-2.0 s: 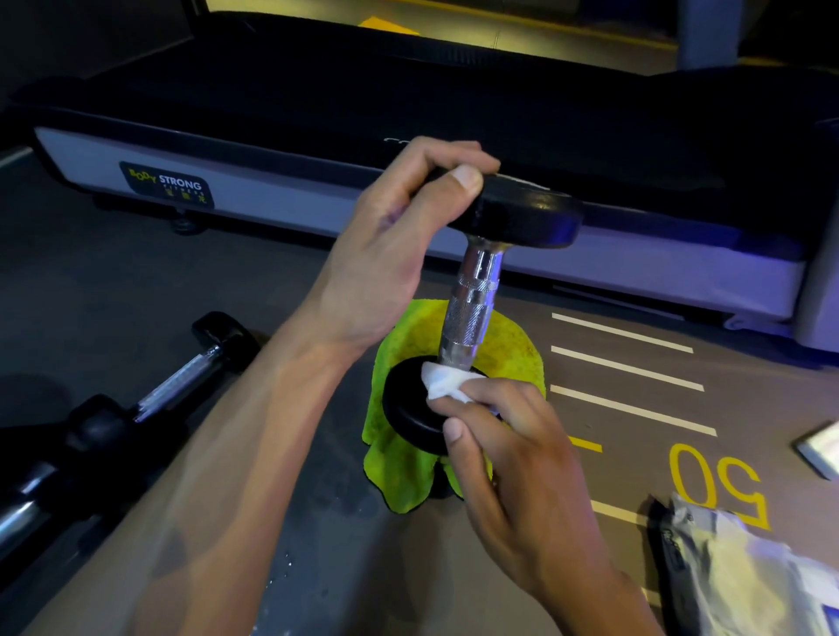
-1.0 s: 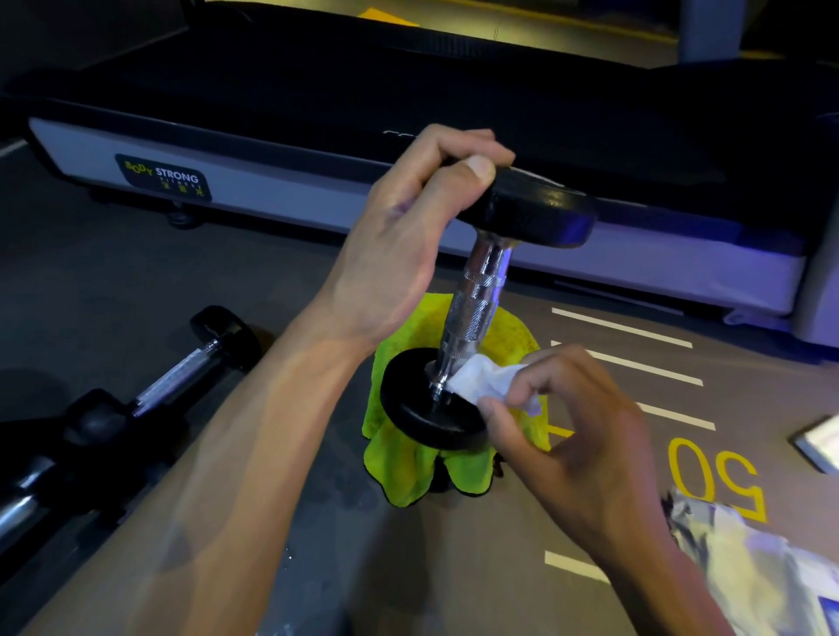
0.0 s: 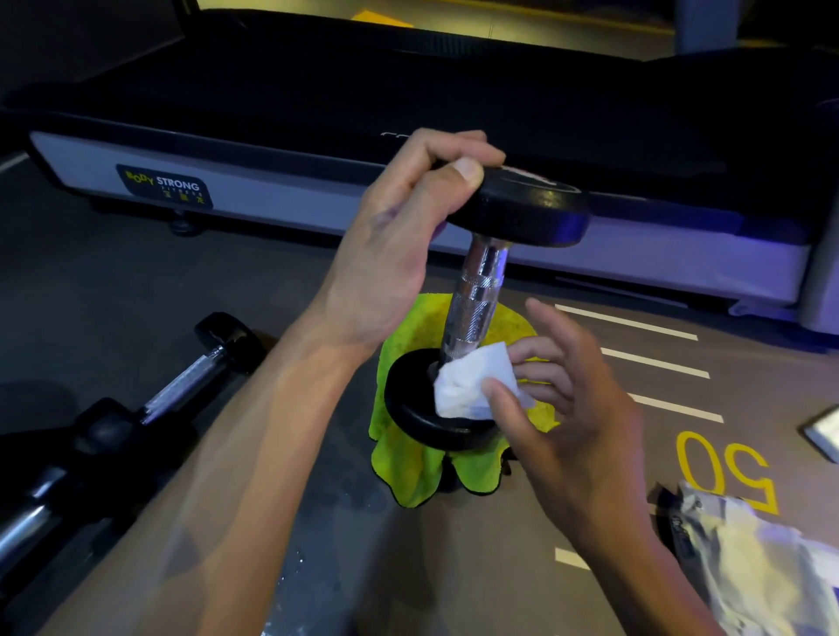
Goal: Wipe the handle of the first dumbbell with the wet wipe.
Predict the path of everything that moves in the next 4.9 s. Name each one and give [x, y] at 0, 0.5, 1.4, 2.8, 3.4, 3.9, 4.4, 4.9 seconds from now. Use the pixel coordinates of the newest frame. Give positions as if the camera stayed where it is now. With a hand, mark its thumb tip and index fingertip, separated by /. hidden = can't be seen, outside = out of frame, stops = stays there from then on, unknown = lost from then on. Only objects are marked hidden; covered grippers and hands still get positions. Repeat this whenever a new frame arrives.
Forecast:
white wet wipe: [473, 382] [439, 387] [466, 393] [483, 301] [465, 283] [474, 322] [483, 285] [475, 304]
right hand: [490, 388]/[520, 315] [454, 408]/[448, 395] [446, 394]/[471, 385] [487, 334]/[477, 297] [460, 356]/[472, 282] [457, 365]/[484, 284] [453, 360]/[511, 257] [443, 374]/[496, 279]

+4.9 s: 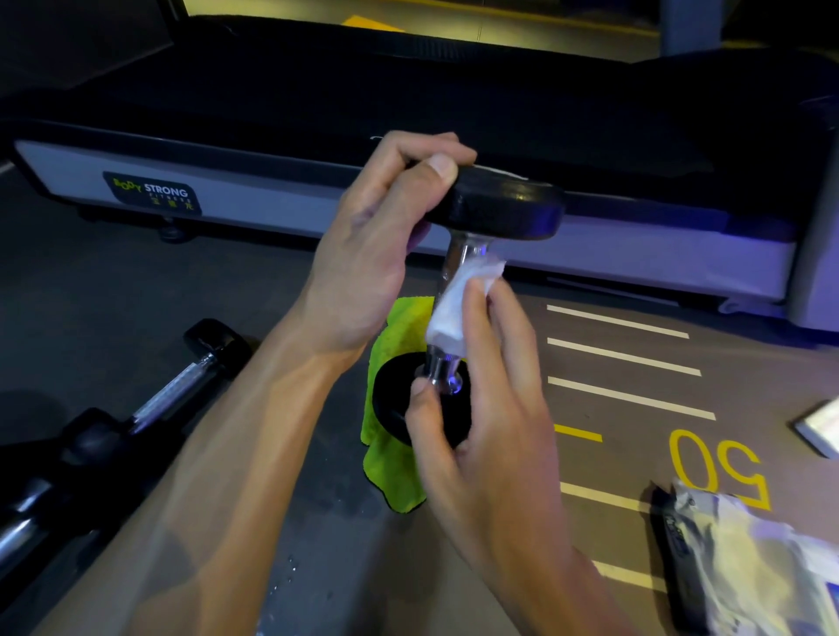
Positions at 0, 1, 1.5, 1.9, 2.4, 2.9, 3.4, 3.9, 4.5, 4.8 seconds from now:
round black dumbbell with contoured chrome handle: [454, 296] [461, 322] [482, 304] [467, 300] [471, 291] [468, 284] [460, 288] [467, 289] [468, 291] [461, 288]
white wet wipe: [458, 307] [466, 372] [503, 354] [499, 364] [465, 346] [441, 329] [463, 358] [460, 358] [467, 270] [457, 273]
left hand: [443, 167]/[474, 164] [534, 280]/[471, 182] [519, 252]/[466, 176] [473, 211]/[453, 160] [481, 209]/[460, 160] [479, 207]/[453, 159] [462, 203]/[440, 158] [472, 203]/[450, 156] [483, 197]/[458, 152] [459, 193]/[438, 154]
right hand: [428, 379]/[478, 281] [448, 382]/[441, 359] [483, 371]/[485, 357] [484, 366]/[474, 366] [443, 349]/[449, 353] [441, 346]/[442, 354] [463, 375]/[443, 363] [460, 357]/[446, 350] [493, 281]/[479, 242] [455, 329]/[464, 257]

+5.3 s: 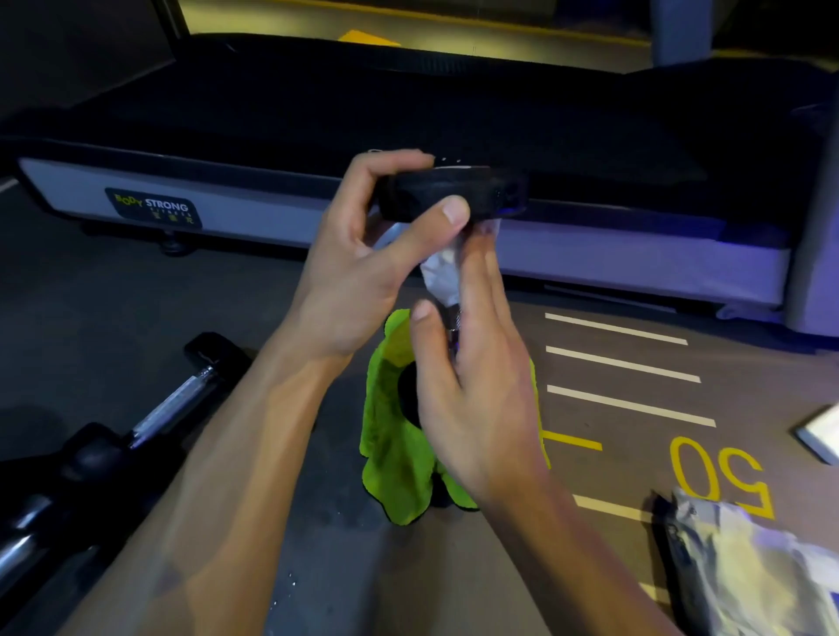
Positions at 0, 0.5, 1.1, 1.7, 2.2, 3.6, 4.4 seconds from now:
round black dumbbell with contoured chrome handle: [451, 304] [455, 309] [470, 313] [467, 311] [462, 310] [497, 321] [491, 321]
white wet wipe: [444, 273] [476, 261] [504, 280] [489, 291] [485, 358] [499, 369] [506, 361]
left hand: [449, 209]/[431, 168] [461, 225]/[436, 175] [499, 232]/[469, 174] [493, 221]/[466, 172] [474, 225]/[450, 174] [550, 249]/[517, 181] [544, 245]/[510, 180]
right hand: [425, 300]/[483, 211] [466, 275]/[452, 238] [497, 266]/[525, 235] [484, 291]/[486, 294] [498, 350]/[471, 357] [479, 371]/[467, 347] [514, 360]/[488, 347]

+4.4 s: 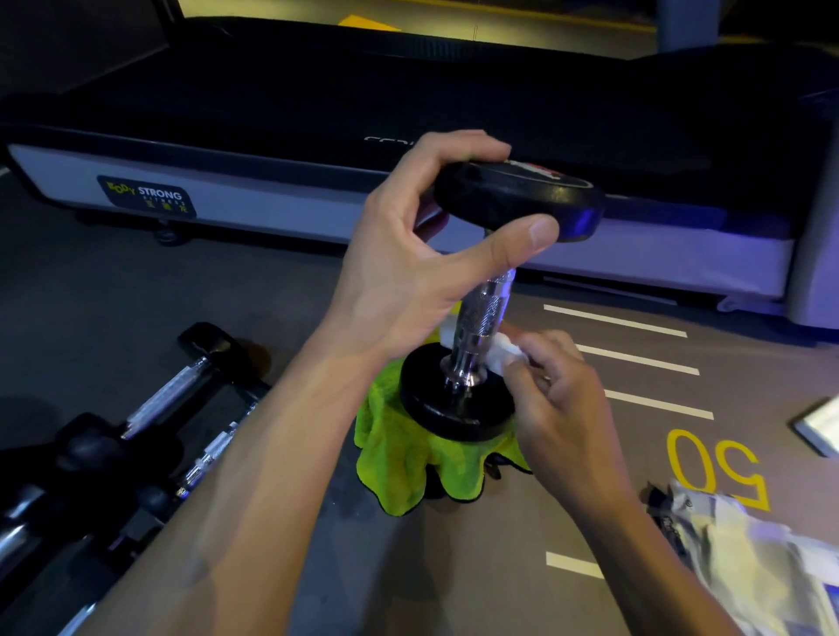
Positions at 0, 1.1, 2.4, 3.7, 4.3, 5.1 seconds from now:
round black dumbbell with contoured chrome handle: [482, 309] [483, 308] [501, 305] [511, 295] [505, 298] [511, 303]
white wet wipe: [499, 351] [488, 351] [506, 330] [506, 348] [527, 295] [525, 300]
left hand: [537, 230]/[503, 162] [545, 227]/[497, 163] [600, 232]/[514, 173] [563, 181]/[539, 146] [536, 185]/[519, 149] [556, 197]/[537, 151]
right hand: [508, 350]/[481, 337] [491, 342]/[459, 322] [471, 337]/[485, 344] [521, 332]/[495, 330] [512, 266]/[479, 300] [533, 250]/[494, 293]

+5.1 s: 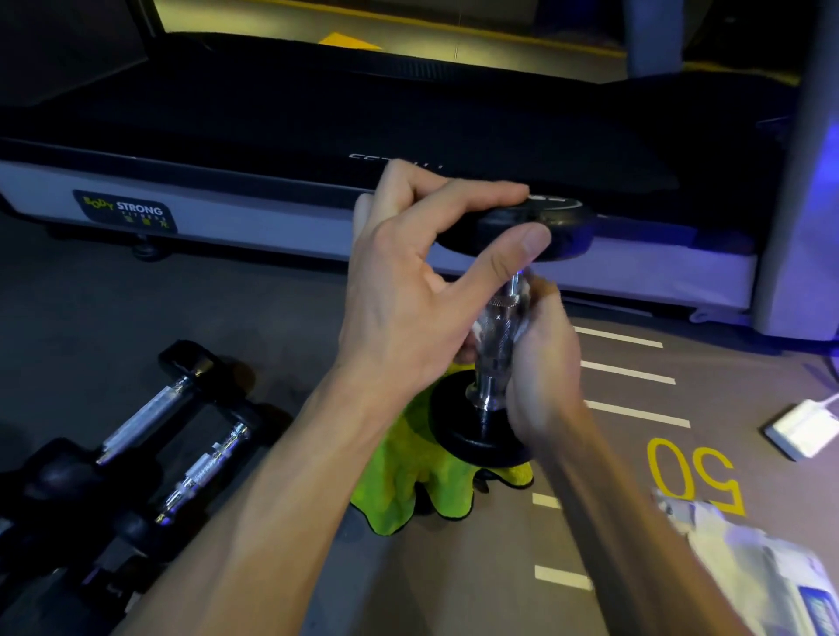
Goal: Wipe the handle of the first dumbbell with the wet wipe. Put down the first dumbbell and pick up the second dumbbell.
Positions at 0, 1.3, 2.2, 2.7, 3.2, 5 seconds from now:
round black dumbbell with contoured chrome handle: [499, 328] [487, 322] [475, 321] [485, 326] [449, 337] outside
white wet wipe: [511, 321] [533, 262] [498, 348] [493, 354] [486, 376] outside
left hand: [541, 229]/[521, 184] [515, 212]/[506, 174] [505, 213]/[497, 176] [484, 277]/[421, 204] [455, 333]/[468, 340] unknown
right hand: [518, 273]/[482, 316] [520, 253]/[489, 247] [514, 335]/[477, 373] [472, 361]/[478, 375] [482, 390]/[479, 427] outside

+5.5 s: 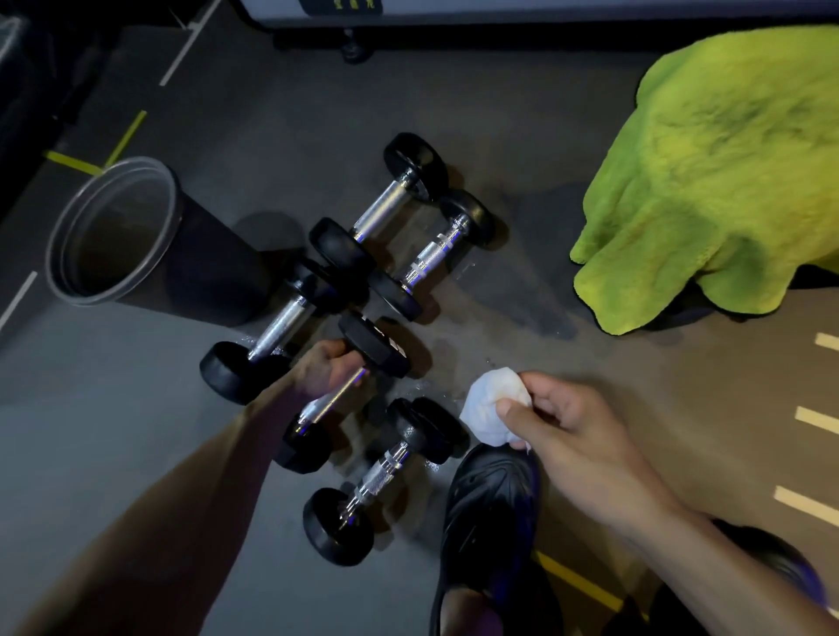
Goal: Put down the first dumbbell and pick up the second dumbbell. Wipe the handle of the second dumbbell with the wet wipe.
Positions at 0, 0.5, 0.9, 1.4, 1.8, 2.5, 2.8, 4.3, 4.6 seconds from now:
white wet wipe: [494, 405] [528, 397] [661, 293] outside outside outside outside outside outside
faceted black dumbbell marked 5: hidden [344, 393] [457, 242] hidden outside outside hidden outside outside
right hand: [503, 402]/[490, 402] [533, 392]/[520, 393] [664, 290]/[647, 301] outside outside outside outside outside outside

